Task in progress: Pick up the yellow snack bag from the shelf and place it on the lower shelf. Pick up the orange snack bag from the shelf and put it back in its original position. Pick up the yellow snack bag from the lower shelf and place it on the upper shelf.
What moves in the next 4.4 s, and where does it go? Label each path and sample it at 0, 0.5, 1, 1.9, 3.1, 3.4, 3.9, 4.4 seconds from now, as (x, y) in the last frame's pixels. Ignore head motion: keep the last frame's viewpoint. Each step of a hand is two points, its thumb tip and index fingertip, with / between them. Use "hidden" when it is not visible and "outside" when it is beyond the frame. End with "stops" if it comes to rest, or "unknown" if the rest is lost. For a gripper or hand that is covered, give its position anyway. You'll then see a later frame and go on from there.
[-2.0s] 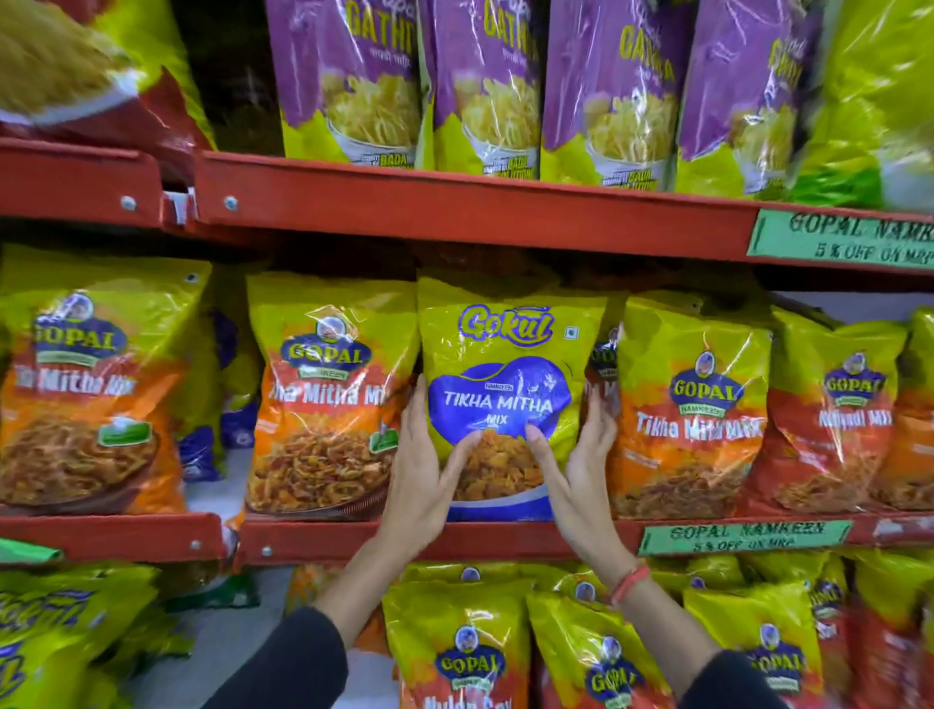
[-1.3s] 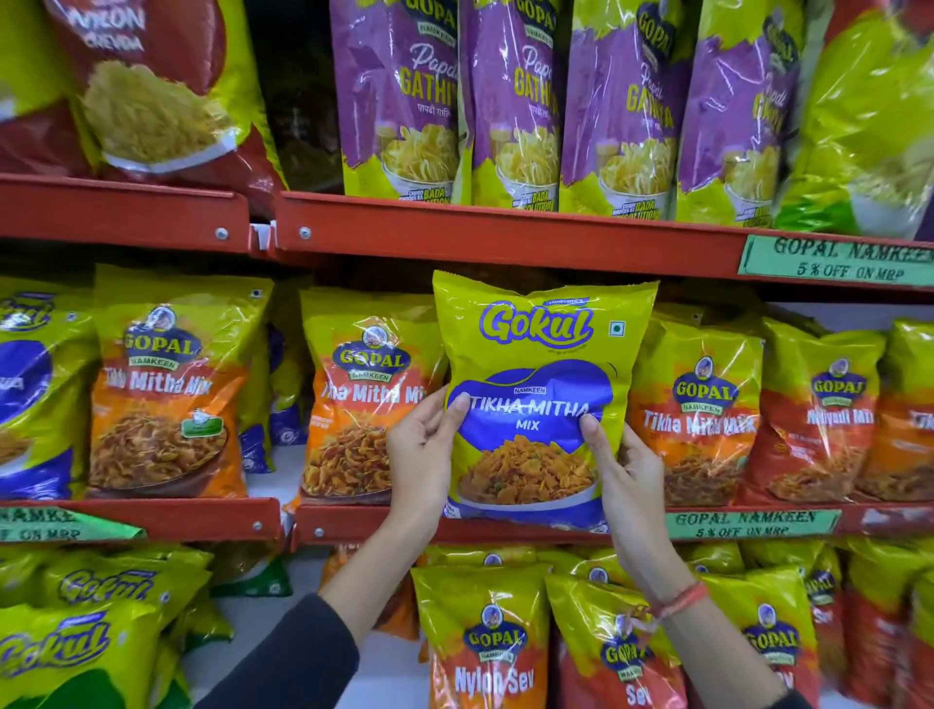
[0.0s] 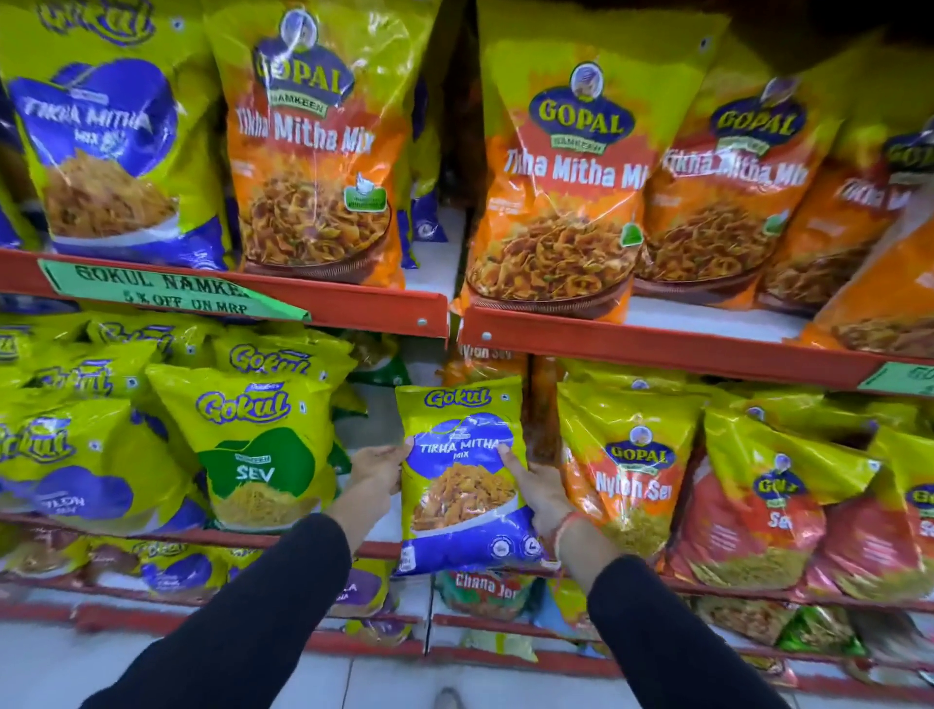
orange Gopal Tikha Mitha snack bag: (318, 139) (318, 139) (318, 139) (364, 112) (772, 208) (770, 209) (775, 203) (775, 203)
left hand: (415, 441)/(416, 453) (417, 436)/(420, 439) (264, 200)/(256, 195) (277, 207)/(277, 164) (745, 243)/(687, 225) (728, 258)/(677, 230) (525, 361)/(545, 368) (425, 452)/(417, 457)
right hand: (495, 447)/(501, 480) (488, 439)/(496, 453) (403, 235)/(420, 199) (406, 251)/(435, 199) (839, 247)/(831, 225) (819, 261)/(830, 239) (643, 382)/(624, 370) (511, 448)/(510, 453)

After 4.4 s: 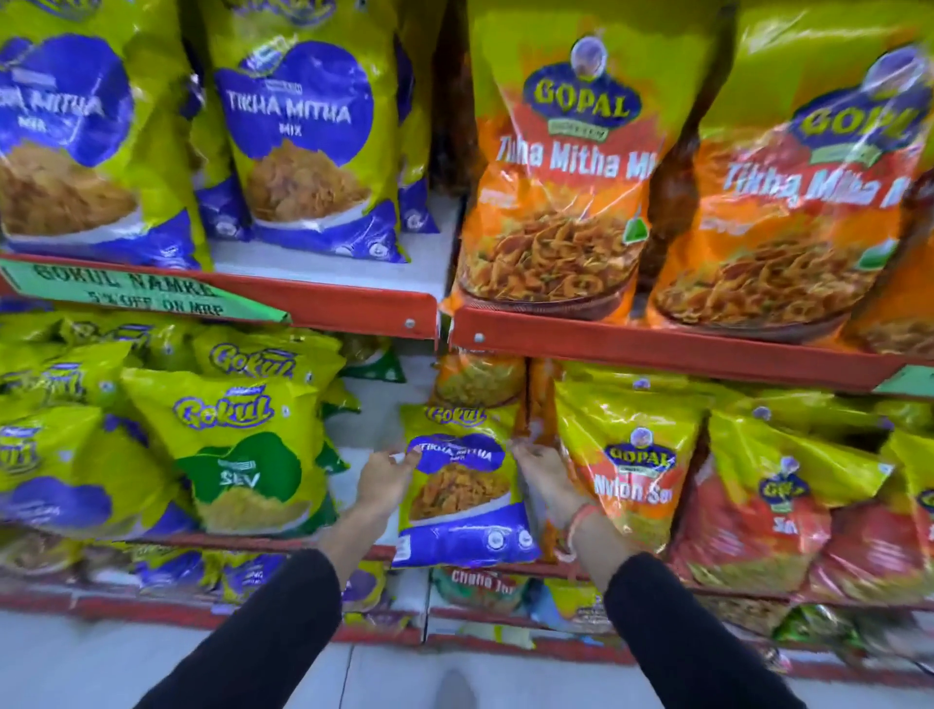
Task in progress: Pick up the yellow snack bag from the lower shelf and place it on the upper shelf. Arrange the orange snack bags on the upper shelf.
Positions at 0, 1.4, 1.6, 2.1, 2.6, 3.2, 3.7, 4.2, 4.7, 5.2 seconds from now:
yellow and blue Gokul Tikha Mitha snack bag: (464, 485) (359, 506) (317, 381) (288, 116) (243, 136) (264, 123) (300, 134) (294, 140) stops
orange Gopal Tikha Mitha snack bag: (795, 183) (795, 183) (795, 183) (795, 183) (795, 183) (795, 183) (795, 183) (795, 183) (780, 200) (836, 196)
left hand: (418, 452)/(410, 457) (259, 465)/(291, 498) (196, 340)/(232, 337) (149, 83)/(196, 89) outside (237, 109)/outside (268, 169)/(228, 89) (465, 159)/(469, 96) (766, 28)/(716, 17) outside
right hand: (507, 447)/(506, 452) (465, 477)/(450, 551) (420, 364)/(401, 381) (378, 87)/(368, 101) (364, 4)/(388, 10) (290, 90)/outside (304, 177)/(345, 95) (642, 178)/(656, 124) outside outside

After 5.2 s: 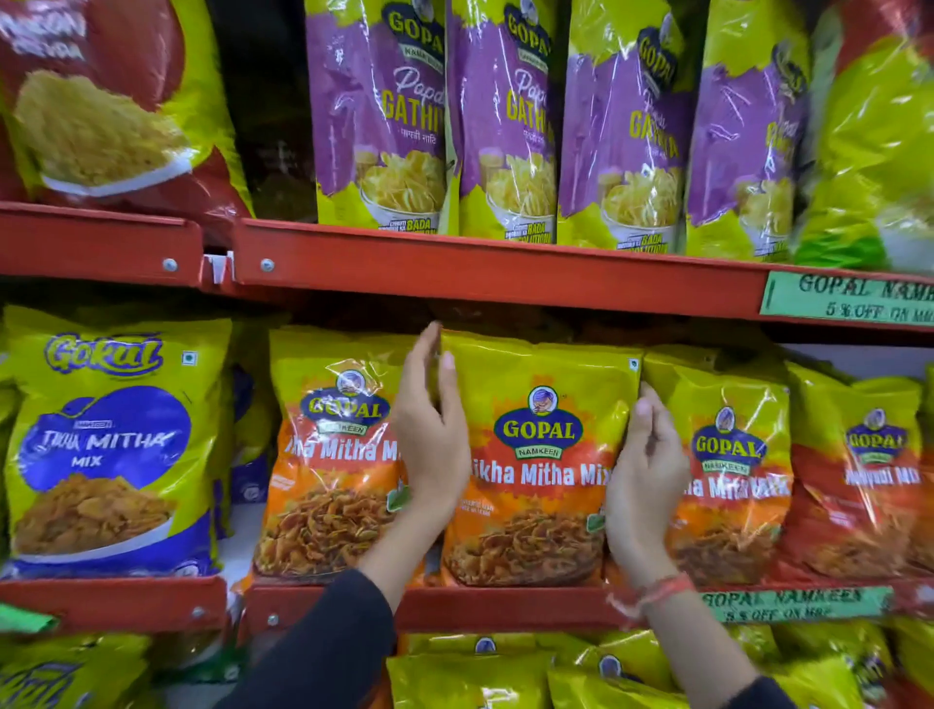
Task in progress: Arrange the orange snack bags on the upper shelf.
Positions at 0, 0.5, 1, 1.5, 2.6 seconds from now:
left hand: (448, 357)/(438, 328) (526, 457)/(506, 397) (381, 438)/(359, 382) (273, 387)/(288, 392) (308, 473)/(293, 416)
right hand: (645, 403)/(634, 393) (547, 475)/(574, 422) (434, 457)/(447, 405) (416, 395)/(420, 394) (330, 495)/(365, 429)

